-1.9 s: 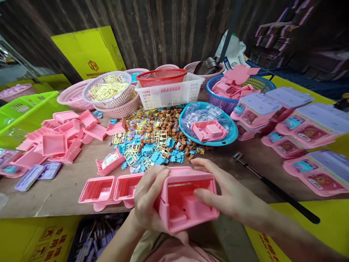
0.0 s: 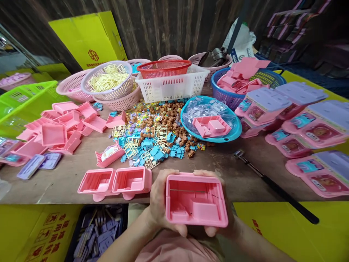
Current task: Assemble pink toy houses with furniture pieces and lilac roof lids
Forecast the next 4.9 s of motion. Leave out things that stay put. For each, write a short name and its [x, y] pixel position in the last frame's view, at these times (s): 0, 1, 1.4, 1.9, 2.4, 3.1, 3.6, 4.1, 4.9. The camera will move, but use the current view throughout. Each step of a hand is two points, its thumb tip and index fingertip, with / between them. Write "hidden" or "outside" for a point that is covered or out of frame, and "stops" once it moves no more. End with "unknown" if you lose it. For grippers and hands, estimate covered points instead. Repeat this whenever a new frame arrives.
pink toy house body: [196, 200] [191, 176] [192, 177] [192, 177] [185, 189] [179, 178] [180, 177] [192, 180] [193, 177]
small black-handled hammer: [274, 186] [235, 184] [245, 184] [232, 200] [241, 193] [227, 193] [211, 183] [280, 191] [279, 190]
right hand: [211, 242]/[202, 178] [229, 181]/[220, 179] [236, 183]/[224, 170] [233, 200]/[217, 186] [237, 191]/[225, 177] [217, 191]/[204, 176] [207, 178]/[198, 169] [256, 172]/[252, 163] [194, 191]/[204, 159]

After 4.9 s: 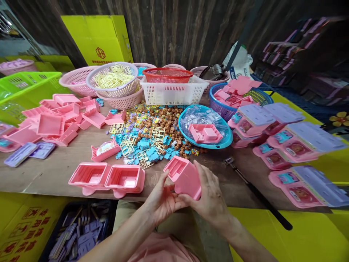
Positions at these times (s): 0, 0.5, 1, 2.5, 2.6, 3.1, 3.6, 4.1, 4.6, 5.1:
pink toy house body: [184, 178] [183, 179] [181, 179] [179, 187] [181, 188] [163, 179] [154, 183] stops
small black-handled hammer: [257, 192] [255, 192] [223, 188] [265, 193] [259, 189] [247, 181] stops
pink house half with compartments: [205, 134] [205, 134] [205, 134] [205, 134] [205, 134] [205, 134] [205, 134] [204, 126] [204, 132] [200, 130]
pink tray-shaped house half: [116, 117] [116, 117] [116, 117] [116, 117] [116, 117] [116, 117] [116, 117] [116, 112] [147, 137] [146, 143]
right hand: [184, 190]/[196, 161] [234, 178]/[238, 171] [221, 187]/[212, 174] [249, 180]/[247, 172] [247, 178]/[245, 171] [169, 192]/[173, 165] [191, 145]/[189, 136] [205, 123]/[204, 128] [203, 129]/[196, 132] [188, 131]/[213, 114]

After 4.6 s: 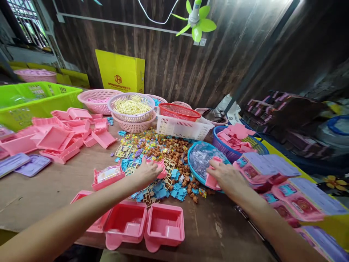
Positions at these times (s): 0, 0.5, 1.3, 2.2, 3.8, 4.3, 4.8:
pink house half with compartments: [214, 173] [208, 169] [171, 201] hidden [191, 209] [189, 207] [194, 205]
pink tray-shaped house half: [156, 168] [152, 174] [176, 167] [163, 199] [168, 204] [168, 204] [176, 206]
left hand: [153, 173]/[160, 171] [141, 171]/[141, 167] [162, 179]/[164, 172] [166, 211]/[168, 178] [176, 212]/[168, 173] [180, 209]/[170, 176] [178, 194]/[175, 177]
right hand: [216, 171]/[208, 172] [199, 169]/[221, 155] [165, 215]/[185, 171] unknown

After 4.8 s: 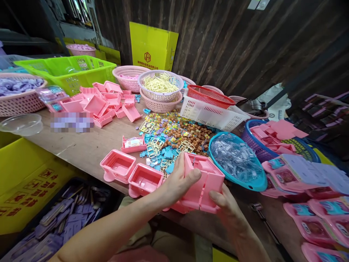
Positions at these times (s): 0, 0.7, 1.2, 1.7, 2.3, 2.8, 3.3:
pink house half with compartments: [212, 186] [215, 189] [221, 189] [237, 194] [240, 231] [234, 236] [225, 234]
pink tray-shaped house half: [195, 180] [197, 181] [204, 181] [223, 171] [235, 197] [234, 203] [228, 206]
left hand: [202, 168]/[196, 156] [204, 170]/[199, 158] [209, 168]/[205, 160] [251, 230]/[213, 174] unknown
right hand: [209, 189]/[197, 163] [206, 191]/[203, 165] [215, 192]/[215, 162] [204, 196]/[265, 187] outside/[254, 181] outside/[255, 196] [239, 225]/[242, 182]

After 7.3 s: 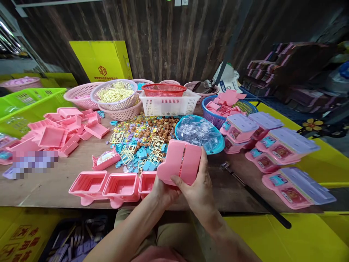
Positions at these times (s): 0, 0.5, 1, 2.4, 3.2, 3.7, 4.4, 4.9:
pink house half with compartments: [172, 164] [172, 166] [172, 163] [171, 175] [194, 158] [184, 179] [178, 193] [206, 191]
pink tray-shaped house half: [191, 163] [190, 162] [183, 151] [180, 160] [197, 147] [180, 161] [178, 175] [209, 179]
right hand: [174, 173]/[202, 147] [174, 172]/[197, 145] [167, 169]/[184, 150] [182, 161]/[180, 160] unknown

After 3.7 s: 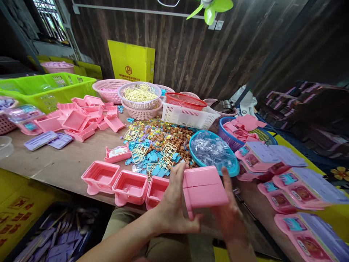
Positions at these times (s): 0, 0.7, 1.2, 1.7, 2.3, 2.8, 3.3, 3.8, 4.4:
small black-handled hammer: [257, 223] [257, 223] [257, 223] [264, 228] [265, 233] [251, 231] [265, 237] [255, 230] [259, 233]
pink house half with compartments: [206, 196] [200, 210] [215, 214] [211, 208] [203, 200] [203, 202] [204, 202] [213, 213] [203, 203]
pink tray-shaped house half: [203, 177] [201, 191] [219, 201] [217, 198] [208, 190] [207, 191] [208, 191] [215, 197] [209, 196]
left hand: [200, 216]/[187, 164] [200, 229]/[198, 179] [214, 203]/[202, 187] [212, 205]/[211, 193] [199, 190]/[198, 189] [199, 190]/[198, 189] [200, 190]/[199, 189] [219, 228]/[214, 192] [205, 213]/[200, 178]

